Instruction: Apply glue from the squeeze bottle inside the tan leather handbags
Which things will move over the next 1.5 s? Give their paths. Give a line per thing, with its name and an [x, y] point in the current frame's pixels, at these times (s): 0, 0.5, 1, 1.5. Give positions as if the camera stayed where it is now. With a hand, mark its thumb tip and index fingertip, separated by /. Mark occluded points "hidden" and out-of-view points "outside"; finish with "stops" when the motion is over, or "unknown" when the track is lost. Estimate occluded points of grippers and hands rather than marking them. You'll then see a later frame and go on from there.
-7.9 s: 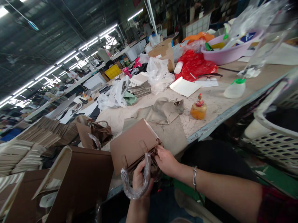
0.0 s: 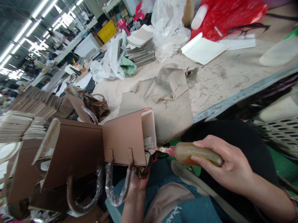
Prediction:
amber glue squeeze bottle with red nozzle: [193, 154] [190, 157] [189, 155] [184, 145]
right hand: [192, 155]/[192, 147] [192, 159]/[190, 151] [190, 156]/[188, 150] [185, 147]/[183, 142]

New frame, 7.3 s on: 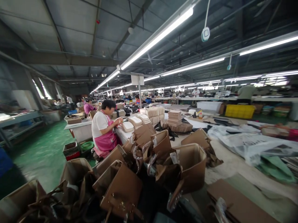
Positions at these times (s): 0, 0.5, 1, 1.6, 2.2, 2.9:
tan leather handbag with plastic-wrapped handles: hidden hidden [263, 218] [267, 210] outside [260, 208]

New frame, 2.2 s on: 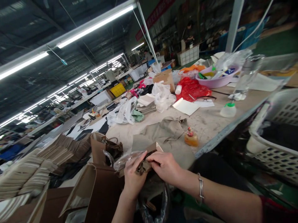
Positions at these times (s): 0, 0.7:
tan leather handbag with plastic-wrapped handles: [142, 161] [137, 165]
left hand: [146, 162]/[147, 154] [123, 153]/[120, 152]
right hand: [151, 161]/[145, 164] [195, 142]/[200, 125]

